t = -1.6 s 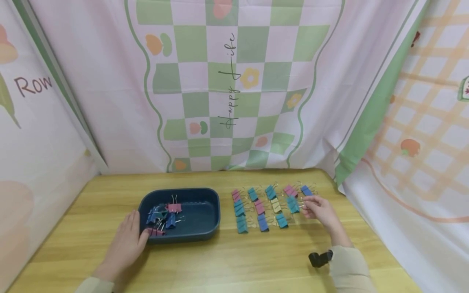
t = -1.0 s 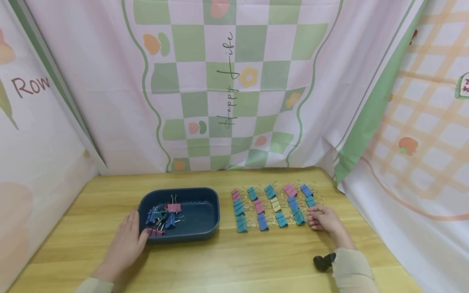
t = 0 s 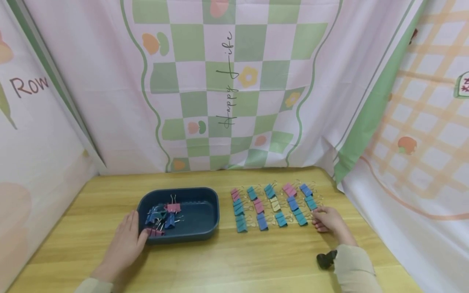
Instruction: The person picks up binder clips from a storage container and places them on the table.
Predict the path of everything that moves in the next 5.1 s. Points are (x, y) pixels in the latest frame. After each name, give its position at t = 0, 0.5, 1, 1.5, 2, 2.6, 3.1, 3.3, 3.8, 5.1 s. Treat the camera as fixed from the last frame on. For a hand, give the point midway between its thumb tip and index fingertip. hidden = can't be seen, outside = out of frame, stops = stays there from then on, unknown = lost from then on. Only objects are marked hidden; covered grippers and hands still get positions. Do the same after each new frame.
right hand: (323, 214) (323, 203) (304, 187) (281, 177) (255, 174) (221, 188) (198, 201) (190, 208) (176, 215) (163, 224)

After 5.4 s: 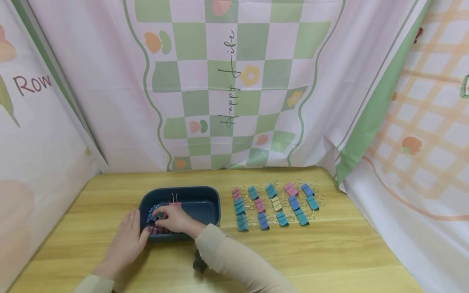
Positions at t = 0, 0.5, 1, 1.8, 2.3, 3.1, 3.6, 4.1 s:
large pink binder clip: (158, 231) (162, 230) (169, 230) (180, 220) (196, 210) (234, 192) (254, 186) (273, 184)
right hand: (164, 220) (168, 222) (178, 218) (191, 204) (210, 194) (248, 176) (271, 171) (292, 170)

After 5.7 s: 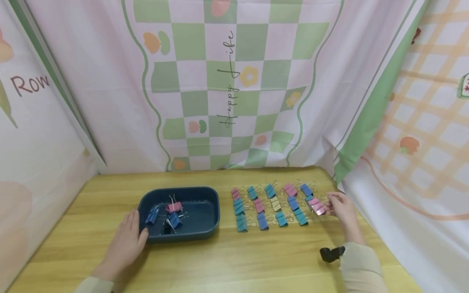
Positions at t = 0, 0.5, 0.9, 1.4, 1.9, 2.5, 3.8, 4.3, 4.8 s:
large pink binder clip: (317, 207) (321, 212) (323, 217) stops
right hand: (338, 194) (343, 203) (344, 207) (345, 203) (339, 182) (302, 163) (221, 175) (200, 191) (191, 203)

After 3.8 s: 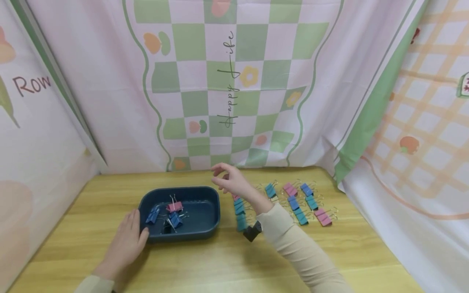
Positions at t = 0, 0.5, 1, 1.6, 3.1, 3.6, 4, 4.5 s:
blue binder clip: (175, 219) (175, 219) (175, 219) (175, 219) (188, 217) (198, 209) (208, 207) (217, 209)
right hand: (221, 175) (201, 190) (192, 203) (188, 210) (201, 205) (213, 195) (221, 194) (233, 197)

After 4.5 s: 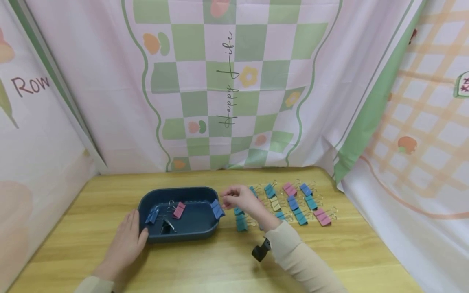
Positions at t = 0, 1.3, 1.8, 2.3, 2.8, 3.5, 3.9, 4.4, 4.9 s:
blue binder clip: (217, 209) (243, 241) stops
right hand: (232, 197) (256, 228) (259, 230) (260, 230) (263, 219) (240, 192) (223, 189) (204, 196) (189, 208)

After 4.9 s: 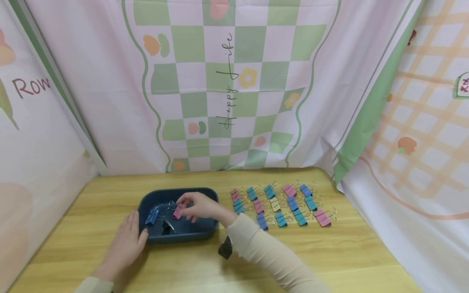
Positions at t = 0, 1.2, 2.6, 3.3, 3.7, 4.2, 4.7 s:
teal binder clip: (166, 228) (166, 227) (171, 223) (186, 211) (198, 207) (213, 202) (227, 204)
right hand: (188, 209) (180, 227) (192, 224) (207, 209) (219, 205) (234, 202) (248, 202)

